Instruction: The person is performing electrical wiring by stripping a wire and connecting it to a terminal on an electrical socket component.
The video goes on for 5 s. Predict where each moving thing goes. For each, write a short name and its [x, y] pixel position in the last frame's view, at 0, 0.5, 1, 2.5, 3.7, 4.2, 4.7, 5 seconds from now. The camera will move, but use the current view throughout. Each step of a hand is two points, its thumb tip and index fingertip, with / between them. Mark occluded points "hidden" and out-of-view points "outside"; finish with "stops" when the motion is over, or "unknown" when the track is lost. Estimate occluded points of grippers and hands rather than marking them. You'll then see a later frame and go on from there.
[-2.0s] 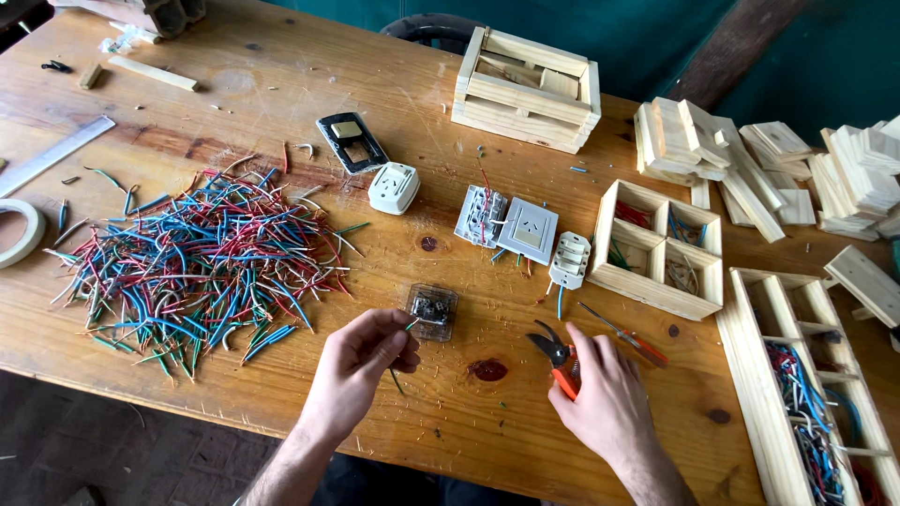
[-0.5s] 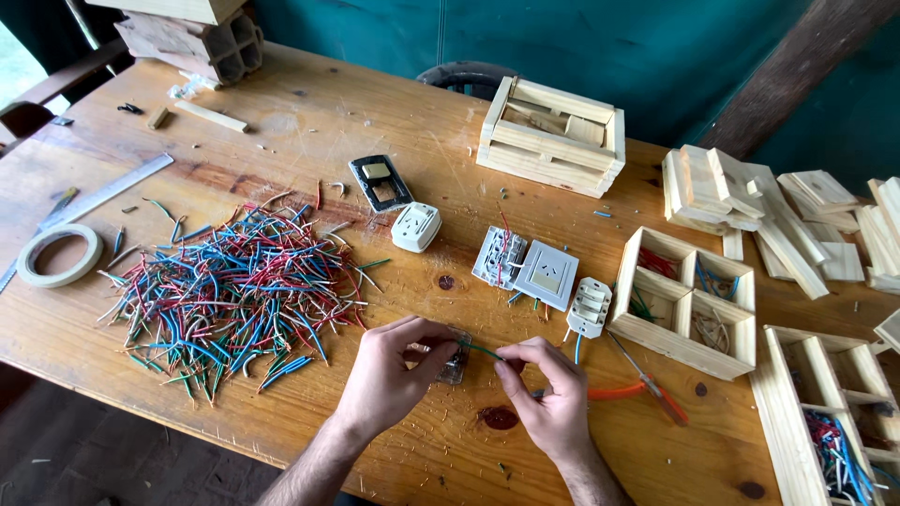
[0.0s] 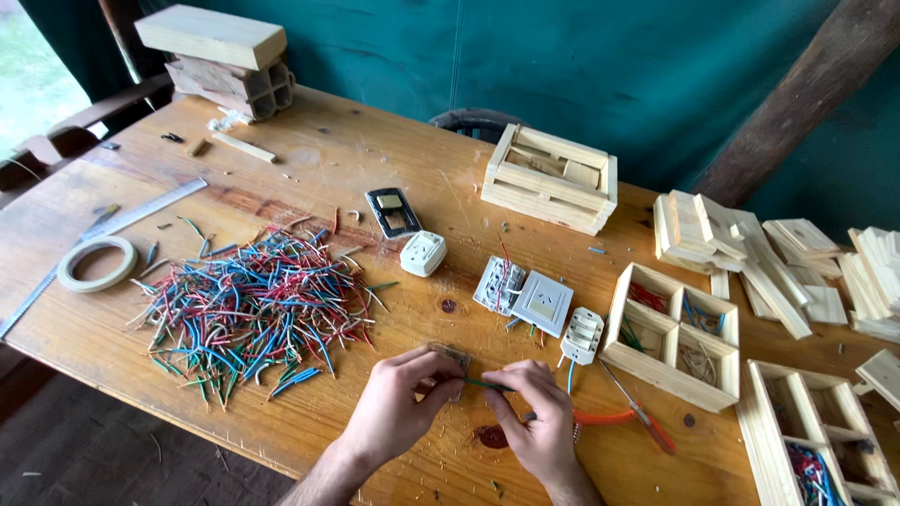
short green wire: [485, 384] [489, 403] [482, 399] [458, 457] [463, 443] [450, 407] [504, 379] [506, 389]
left hand: [460, 383]/[460, 384] [441, 387]/[439, 389] [456, 414]/[454, 414] [430, 499]/[427, 505] [431, 465]/[427, 467] [424, 377]/[431, 367] [445, 405]/[449, 340] [446, 375]/[453, 352]
right hand: [484, 395]/[483, 384] [488, 404]/[472, 395] [501, 387]/[499, 389] [451, 430]/[448, 415] [464, 457]/[445, 411] [458, 432]/[446, 441] [503, 395]/[484, 388] [500, 395]/[492, 385]

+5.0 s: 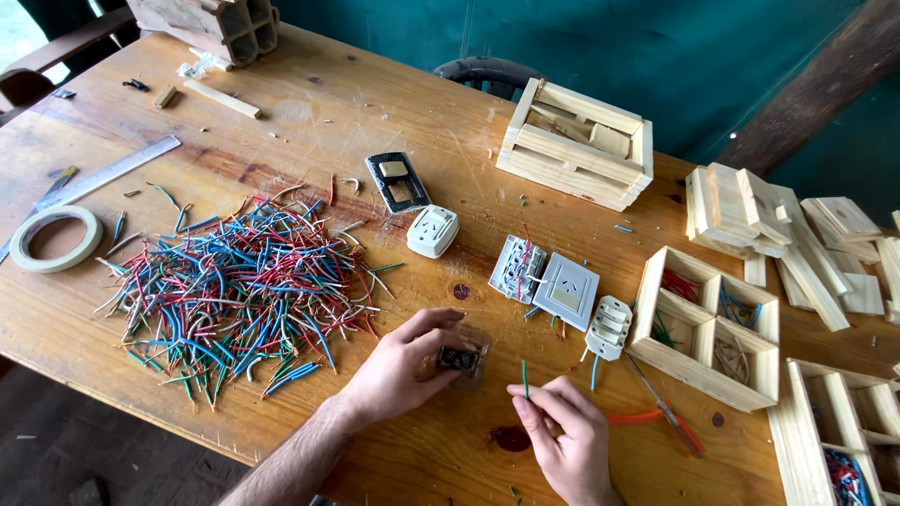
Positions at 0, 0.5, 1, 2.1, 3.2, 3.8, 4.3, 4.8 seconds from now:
short green wire: [527, 394] [516, 396] [506, 401] [499, 424] [487, 406] [493, 400] [505, 405] [503, 405]
black and clear socket component: [458, 357] [454, 351] [450, 349] [449, 353] [447, 354] [435, 345] [447, 363] [452, 349]
left hand: [459, 375]/[468, 350] [453, 365]/[449, 331] [453, 366]/[449, 344] [454, 369]/[452, 347] [457, 373]/[459, 349] [442, 362]/[449, 325] [462, 374]/[459, 346] [459, 375]/[453, 326]
right hand: [521, 401]/[511, 387] [502, 412]/[506, 393] [505, 411]/[499, 401] [494, 431]/[501, 410] [493, 417]/[493, 387] [507, 405]/[505, 389] [667, 430]/[667, 412] [672, 440]/[670, 419]

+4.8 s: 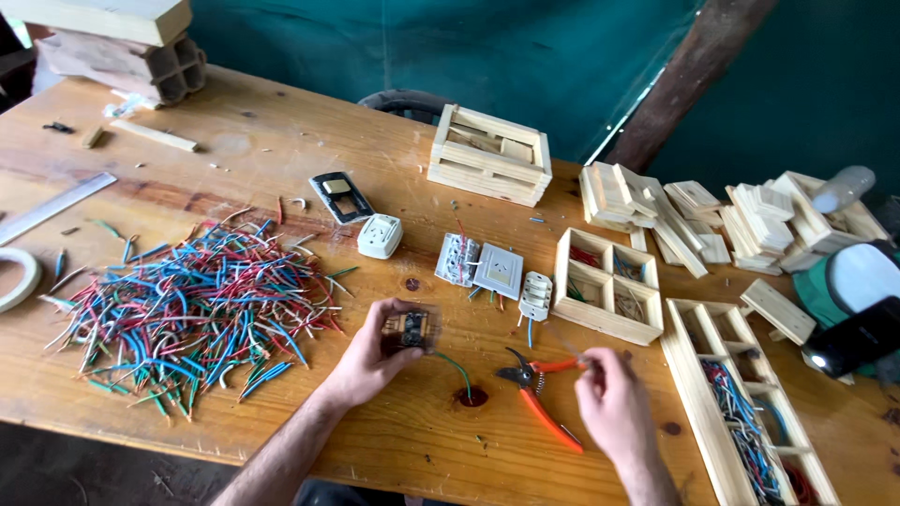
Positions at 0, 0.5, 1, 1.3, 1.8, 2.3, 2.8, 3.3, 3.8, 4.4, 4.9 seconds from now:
short green wire: [460, 368] [447, 364] [446, 358] [448, 360] [445, 356] [443, 355] [445, 356] [446, 356] [452, 358] [456, 361] [448, 357]
orange-handled screwdriver: [584, 363] [459, 379] [451, 374] [447, 374] [453, 367] [448, 367] [450, 369] [452, 372] [558, 361] [569, 386] [562, 384]
right hand: [592, 371]/[589, 356] [464, 391]/[458, 378] [452, 387]/[449, 375] [442, 382]/[452, 374] [440, 376]/[452, 367] [436, 374]/[453, 370] [439, 376]/[453, 368] [441, 376]/[451, 374] [544, 373]/[553, 362] [562, 391]/[570, 384] [446, 373]/[454, 356]

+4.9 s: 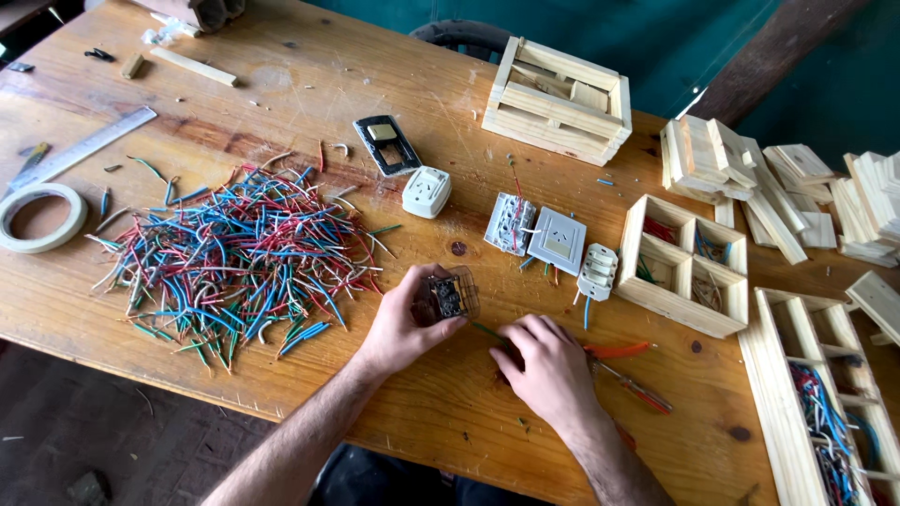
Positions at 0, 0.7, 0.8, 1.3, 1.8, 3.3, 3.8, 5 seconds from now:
short green wire: [496, 335] [518, 317] [501, 320] [475, 322] [474, 322] [471, 314] [464, 308] [466, 280]
black and clear socket component: [447, 297] [453, 297] [454, 297] [455, 298] [455, 298] [452, 302] [451, 297] [461, 329]
left hand: [464, 320]/[445, 279] [464, 320]/[453, 282] [464, 322]/[454, 282] [465, 323]/[455, 279] [466, 323]/[458, 280] [460, 323]/[464, 281] [455, 314]/[455, 284] [453, 321]/[457, 313]
right hand: [492, 350]/[502, 334] [517, 324]/[521, 314] [502, 333]/[507, 318] [485, 333]/[482, 324] [484, 331]/[481, 324] [481, 316]/[479, 318] [470, 306]/[470, 307] [546, 329]/[540, 316]

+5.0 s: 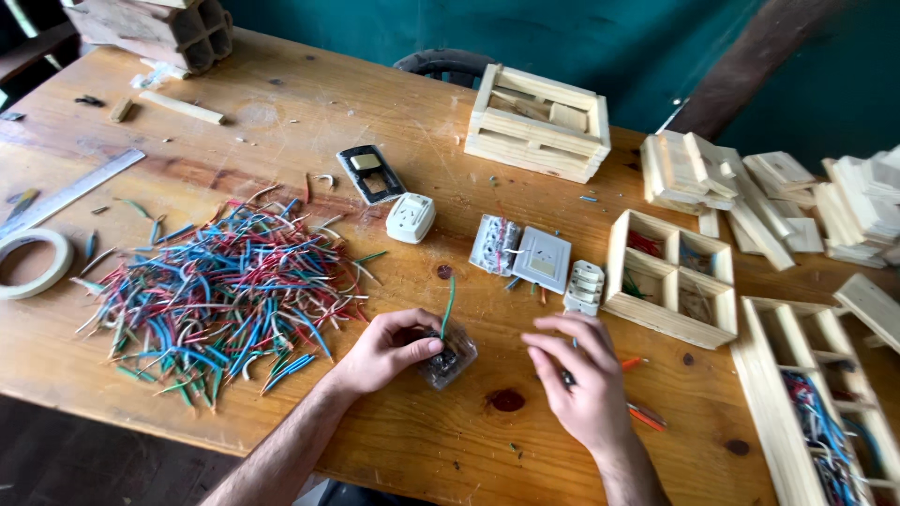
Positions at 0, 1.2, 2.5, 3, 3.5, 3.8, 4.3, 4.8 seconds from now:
short green wire: [449, 306] [421, 306] [428, 318] [424, 318] [408, 332] [407, 329] [409, 330] [405, 323]
orange-handled screwdriver: [634, 410] [496, 388] [500, 392] [498, 389] [502, 391] [502, 388] [507, 387] [498, 389]
left hand: [437, 349]/[442, 341] [432, 349]/[436, 345] [441, 359]/[441, 359] [437, 359]/[445, 354] [442, 375]/[451, 355] [443, 373]/[451, 353] [444, 374]/[450, 356] [438, 350]/[445, 353]
right hand: [527, 354]/[520, 341] [491, 404]/[502, 391] [489, 400]/[503, 399] [494, 384]/[508, 417] [497, 376]/[515, 412] [492, 397]/[503, 378] [494, 394]/[505, 384] [485, 393]/[500, 385]

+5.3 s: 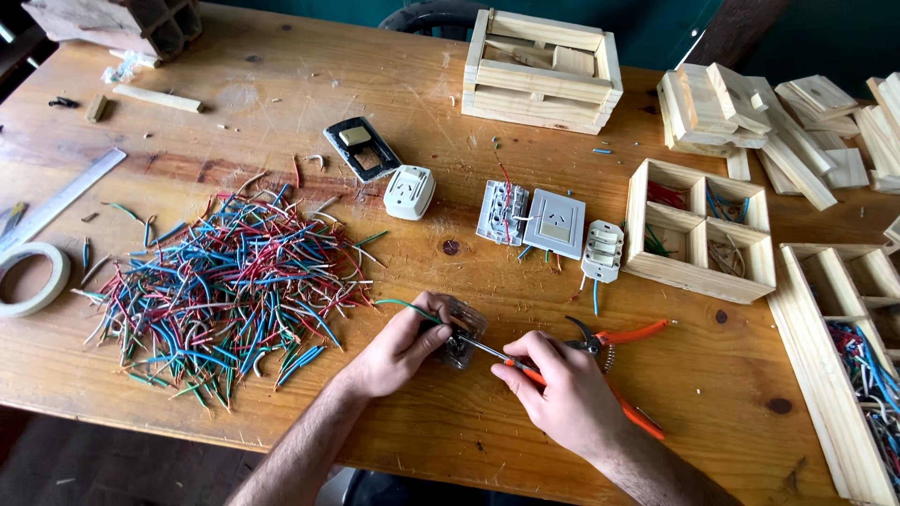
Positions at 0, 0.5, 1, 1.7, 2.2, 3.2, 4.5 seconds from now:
short green wire: [408, 305] [426, 303] [427, 328] [430, 329] [426, 341] stops

